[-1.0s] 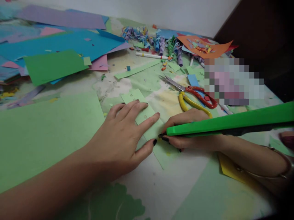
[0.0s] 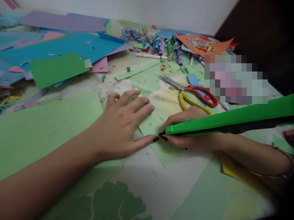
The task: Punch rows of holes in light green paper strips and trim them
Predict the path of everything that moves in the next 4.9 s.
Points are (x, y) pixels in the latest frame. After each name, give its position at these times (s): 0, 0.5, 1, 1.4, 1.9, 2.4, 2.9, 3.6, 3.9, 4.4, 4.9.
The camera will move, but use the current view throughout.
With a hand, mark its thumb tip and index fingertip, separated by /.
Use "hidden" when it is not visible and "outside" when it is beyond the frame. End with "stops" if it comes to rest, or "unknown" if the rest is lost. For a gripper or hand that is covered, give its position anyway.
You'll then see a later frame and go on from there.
light green paper strip with holes: (148, 125) (144, 126) (141, 126) (136, 141) (135, 142) (130, 154) (134, 160) (136, 173) (137, 172) (171, 172) (172, 172)
green utility knife: (230, 119) (231, 120) (233, 119) (231, 120) (234, 121) (228, 115) (231, 119) (233, 116) (233, 119) (235, 113) (232, 120)
left hand: (154, 136)/(152, 113) (152, 133)/(148, 110) (152, 131)/(141, 112) (146, 127)/(128, 127) (146, 127)/(129, 127) (144, 132)/(128, 139) (150, 129)/(136, 138) (152, 129)/(142, 138) (151, 129)/(142, 139) (152, 140)/(140, 157) (156, 147)/(161, 127)

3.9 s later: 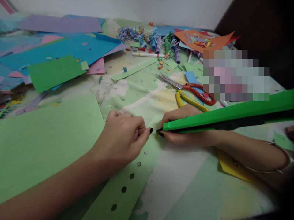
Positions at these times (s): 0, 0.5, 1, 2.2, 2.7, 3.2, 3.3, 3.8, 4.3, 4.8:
light green paper strip with holes: (134, 171) (167, 171) (168, 171) (187, 159) (187, 160) (187, 159) (187, 160) (187, 159) (188, 156) (183, 149)
green utility knife: (228, 117) (230, 111) (228, 118) (226, 123) (226, 120) (226, 120) (225, 120) (223, 125) (224, 121) (227, 122)
left hand: (147, 129)/(139, 138) (149, 139)/(136, 156) (153, 147)/(158, 126) (157, 149)/(158, 126) (157, 150)/(159, 127) (157, 149)/(158, 126) (158, 149)/(159, 127) (152, 150)/(158, 139) (155, 150)/(157, 141) (153, 154)/(159, 142)
right hand: (163, 131)/(163, 133) (163, 132)/(162, 133) (163, 130)/(162, 132) (162, 131)/(167, 134) (161, 132)/(167, 136) (163, 132)/(168, 135) (163, 132)/(168, 136) (163, 131)/(167, 134) stops

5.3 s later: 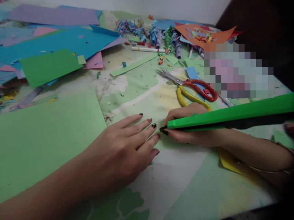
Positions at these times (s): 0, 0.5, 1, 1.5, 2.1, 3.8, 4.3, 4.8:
light green paper strip with holes: (177, 144) (161, 121) (158, 122) (158, 123) (159, 122) hidden hidden (164, 120)
green utility knife: (230, 117) (235, 114) (228, 114) (226, 118) (229, 118) (240, 127) (239, 136) (246, 129)
left hand: (157, 150)/(160, 139) (163, 157)/(160, 149) (160, 154)/(161, 145) (157, 157)/(161, 145) (155, 154)/(159, 142) unknown
right hand: (166, 130)/(168, 132) (164, 134)/(166, 134) (163, 135)/(164, 135) (164, 132)/(164, 135) stops

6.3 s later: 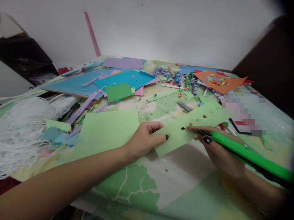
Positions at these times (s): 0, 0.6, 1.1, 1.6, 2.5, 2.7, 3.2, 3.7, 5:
light green paper strip with holes: (192, 123) (197, 129) (174, 128) (171, 129) (173, 123) (173, 124) (173, 124) (172, 125) (191, 105)
green utility knife: hidden (248, 168) (251, 144) (219, 141) (211, 133) (211, 136) (215, 143) (218, 132) (204, 164)
left hand: (170, 138)/(169, 138) (166, 141)/(165, 143) (171, 147)/(164, 133) (170, 163)/(163, 147) (175, 174)/(167, 146) (174, 174)/(167, 146) (176, 173)/(167, 146) (176, 170)/(168, 146) (189, 129)/(187, 128)

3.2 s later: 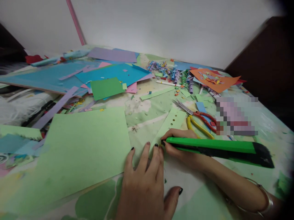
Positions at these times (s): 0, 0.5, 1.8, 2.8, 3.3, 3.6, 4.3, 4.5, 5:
light green paper strip with holes: (170, 126) (169, 127) (192, 106) (194, 108) (191, 112) (191, 115) (190, 116) (192, 114) (193, 106)
green utility knife: (217, 149) (223, 137) (210, 176) stops
left hand: (173, 184)/(163, 151) (173, 180)/(164, 152) (190, 134)/(187, 132) (188, 141)/(193, 133) (181, 138)/(192, 133) (183, 141)/(192, 133) (190, 142)/(192, 131) (184, 140)/(187, 132) (176, 120)/(175, 115)
right hand: (166, 143)/(162, 145) (169, 134)/(166, 134) (190, 132)/(190, 142) (193, 134)/(199, 146) (192, 135)/(194, 146) (196, 137)/(192, 145) (194, 140)/(187, 144) (196, 138)/(188, 143) (193, 133)/(187, 139)

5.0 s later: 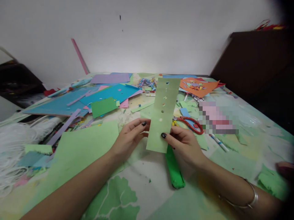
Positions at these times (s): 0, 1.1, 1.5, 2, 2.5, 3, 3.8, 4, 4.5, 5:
light green paper strip with holes: (162, 114) (140, 155) (142, 154) (143, 151) (138, 152) (132, 149) (127, 149) (126, 151) (126, 152) (125, 121)
red and yellow handled scissors: (177, 120) (177, 120) (177, 120) (178, 119) (177, 118) (185, 113) (176, 131) (175, 132) (175, 132) (181, 117)
left hand: (150, 126)/(152, 122) (148, 121)/(152, 123) (157, 138)/(154, 124) (155, 140)/(154, 125) (154, 137)/(152, 126) (147, 134)/(148, 126) (140, 136)/(145, 127) (141, 139)/(144, 129) (141, 141)/(145, 131) (129, 114)/(120, 91)
right hand: (163, 134)/(162, 140) (167, 136)/(162, 135) (168, 140)/(160, 137) (179, 128)/(181, 121) (180, 124)/(184, 115) (181, 126)/(179, 107) (183, 140)/(171, 126) (182, 140)/(169, 127) (183, 134)/(171, 126) (183, 123)/(182, 113)

